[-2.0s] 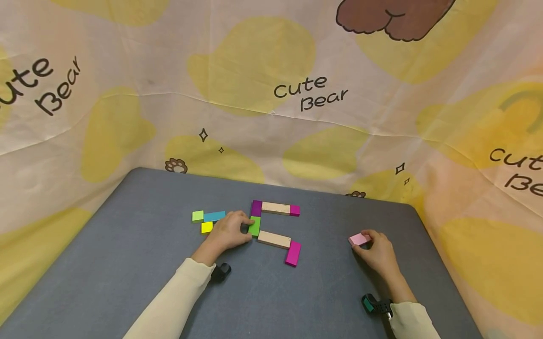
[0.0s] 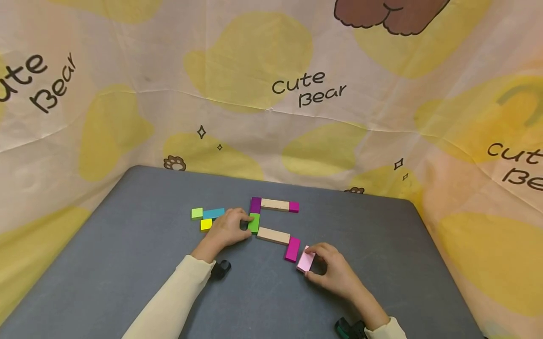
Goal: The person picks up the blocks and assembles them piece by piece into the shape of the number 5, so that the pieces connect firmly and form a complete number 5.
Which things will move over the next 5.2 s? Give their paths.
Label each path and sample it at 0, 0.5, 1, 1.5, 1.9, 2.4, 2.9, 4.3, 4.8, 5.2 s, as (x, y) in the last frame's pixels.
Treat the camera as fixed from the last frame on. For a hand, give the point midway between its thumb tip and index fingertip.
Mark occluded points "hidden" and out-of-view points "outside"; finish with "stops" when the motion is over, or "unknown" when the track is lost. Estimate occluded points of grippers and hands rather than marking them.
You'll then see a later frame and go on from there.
light pink rectangular block: (305, 261) (293, 271) (284, 277) (283, 276) (284, 272) stops
left hand: (249, 226) (249, 226) (249, 226) (249, 226) (249, 226) (248, 226) (248, 226) (215, 215) (216, 214) (217, 210)
right hand: (303, 264) (290, 275) (280, 282) (281, 281) (281, 278) (278, 277) stops

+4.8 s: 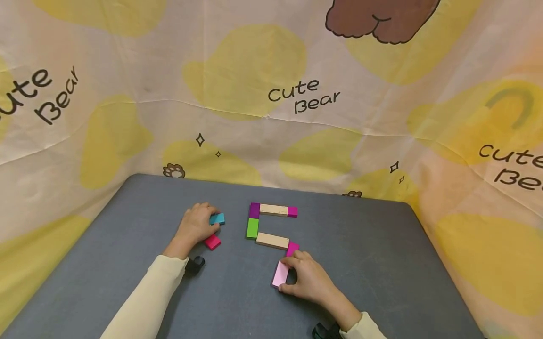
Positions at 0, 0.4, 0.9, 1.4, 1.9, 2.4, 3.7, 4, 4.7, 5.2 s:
blue rectangular block: (216, 218) (217, 216) (221, 231) (233, 253) (246, 271) (258, 279) stops
left hand: (215, 219) (216, 216) (223, 231) (234, 253) (248, 272) (259, 281) (255, 269) (240, 258) (214, 244) (209, 242)

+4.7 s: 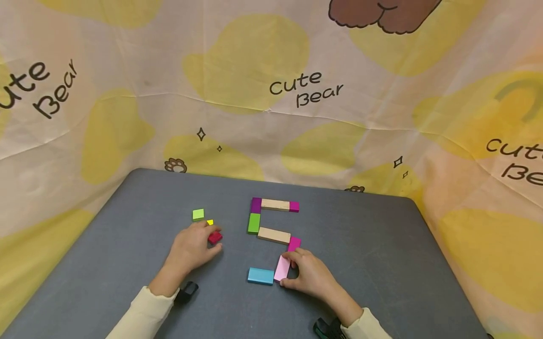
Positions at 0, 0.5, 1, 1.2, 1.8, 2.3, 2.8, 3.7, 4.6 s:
red square block: (215, 236) (215, 236) (216, 236) (219, 238) (231, 253) (240, 264) (243, 268) stops
left hand: (216, 239) (211, 237) (211, 236) (215, 239) (227, 256) (236, 265) (239, 269) (235, 254) (225, 243)

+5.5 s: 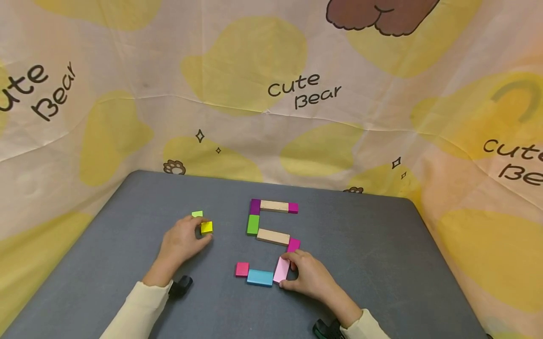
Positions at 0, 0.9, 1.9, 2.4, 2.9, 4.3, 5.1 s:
yellow square block: (206, 227) (206, 227) (224, 252) (230, 259) stops
left hand: (204, 230) (204, 229) (222, 254) (226, 262) (228, 262) (195, 214) (195, 218)

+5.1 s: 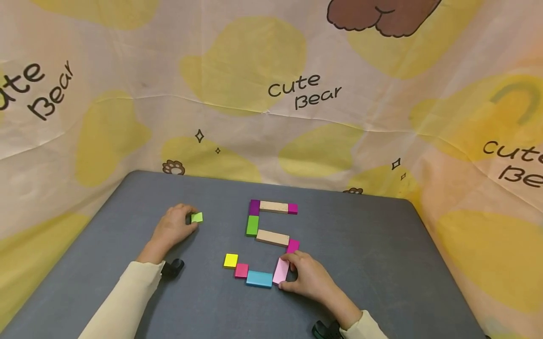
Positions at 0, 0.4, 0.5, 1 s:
lime green square block: (197, 218) (204, 224) (207, 227) hidden
left hand: (194, 219) (200, 226) (203, 229) unknown

